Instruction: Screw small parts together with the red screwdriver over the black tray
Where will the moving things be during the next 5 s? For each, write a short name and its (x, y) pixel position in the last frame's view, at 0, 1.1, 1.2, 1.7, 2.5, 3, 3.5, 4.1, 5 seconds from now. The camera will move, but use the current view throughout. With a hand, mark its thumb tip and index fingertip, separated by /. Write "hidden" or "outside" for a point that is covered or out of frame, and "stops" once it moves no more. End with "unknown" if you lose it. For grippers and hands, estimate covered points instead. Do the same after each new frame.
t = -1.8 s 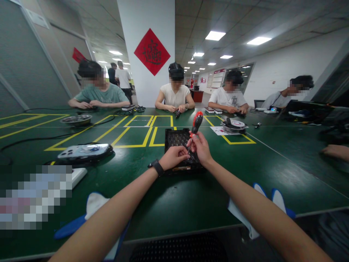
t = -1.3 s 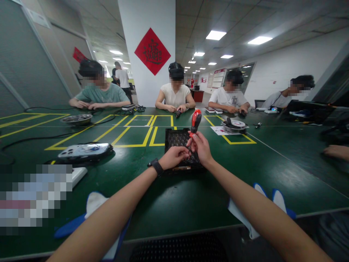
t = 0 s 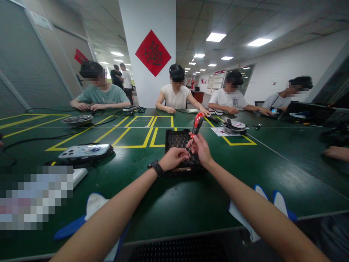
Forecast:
red and black screwdriver: (195, 130) (195, 130) (196, 130) (195, 131) (195, 140) (194, 140) (194, 140) (199, 139) (201, 137)
left hand: (190, 158)/(190, 158) (190, 157)/(189, 157) (190, 156)/(189, 157) (190, 157)/(189, 156) (169, 150)/(165, 142) (167, 149)/(166, 142) (167, 149)/(164, 139) (165, 148)/(165, 142) (180, 153)/(179, 155)
right hand: (196, 137)/(191, 134) (196, 137)/(191, 134) (197, 137)/(191, 134) (196, 137)/(191, 135) (190, 143)/(190, 140) (189, 144)/(188, 142) (191, 142)/(190, 140) (199, 135)/(197, 138) (201, 134)/(199, 137)

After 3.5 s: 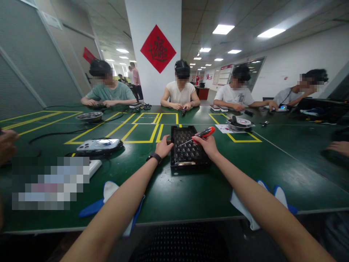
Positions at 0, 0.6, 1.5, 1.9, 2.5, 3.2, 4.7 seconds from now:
red and black screwdriver: (200, 135) (204, 135) (206, 133) (205, 133) (207, 132) (205, 132) (203, 129)
left hand: (173, 144)/(170, 135) (171, 144)/(171, 137) (185, 148)/(184, 150) (186, 150)/(185, 150) (184, 148)/(186, 148) (185, 148)/(184, 151) (186, 148)/(184, 151)
right hand: (196, 137)/(196, 136) (204, 131)/(202, 134) (206, 130)/(204, 133) (205, 131)/(204, 132) (207, 129)/(205, 132) (202, 132)/(202, 130) (196, 135)/(197, 131)

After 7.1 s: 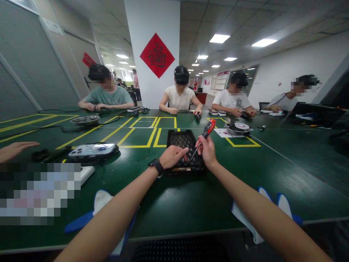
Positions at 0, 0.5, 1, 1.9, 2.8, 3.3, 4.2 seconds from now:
red and black screwdriver: (206, 134) (202, 135) (201, 134) (202, 134) (202, 134) (205, 132) (198, 132)
left hand: (188, 150)/(187, 161) (191, 153)/(188, 163) (192, 154)/(189, 165) (192, 155)/(189, 166) (192, 156)/(188, 166) (193, 157)/(188, 159) (196, 156)/(190, 159)
right hand: (202, 137)/(200, 139) (200, 138)/(198, 140) (198, 139)/(196, 140) (199, 139)/(197, 140) (199, 139)/(197, 140) (202, 137)/(199, 138) (197, 139)/(192, 136)

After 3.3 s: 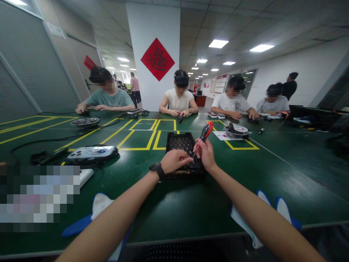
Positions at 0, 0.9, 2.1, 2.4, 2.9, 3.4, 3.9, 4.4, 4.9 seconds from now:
red and black screwdriver: (204, 136) (197, 136) stops
left hand: (193, 160)/(188, 163) (195, 160)/(189, 162) (195, 161)/(193, 161) (193, 161)/(195, 161) (195, 163)/(194, 161) (194, 162)/(193, 162) (194, 161)/(192, 161) (195, 160)/(193, 161) (194, 161)/(196, 162)
right hand: (201, 141)/(198, 142) (196, 142)/(191, 139) stops

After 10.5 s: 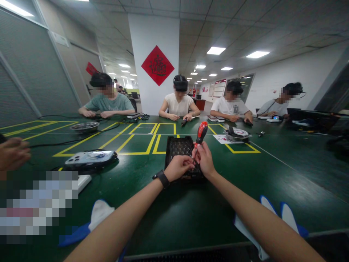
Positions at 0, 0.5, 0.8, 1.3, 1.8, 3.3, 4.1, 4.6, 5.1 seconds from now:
red and black screwdriver: (200, 137) (199, 138) (200, 137) (199, 137) (200, 139) (196, 137) (197, 138) (197, 138) (193, 134)

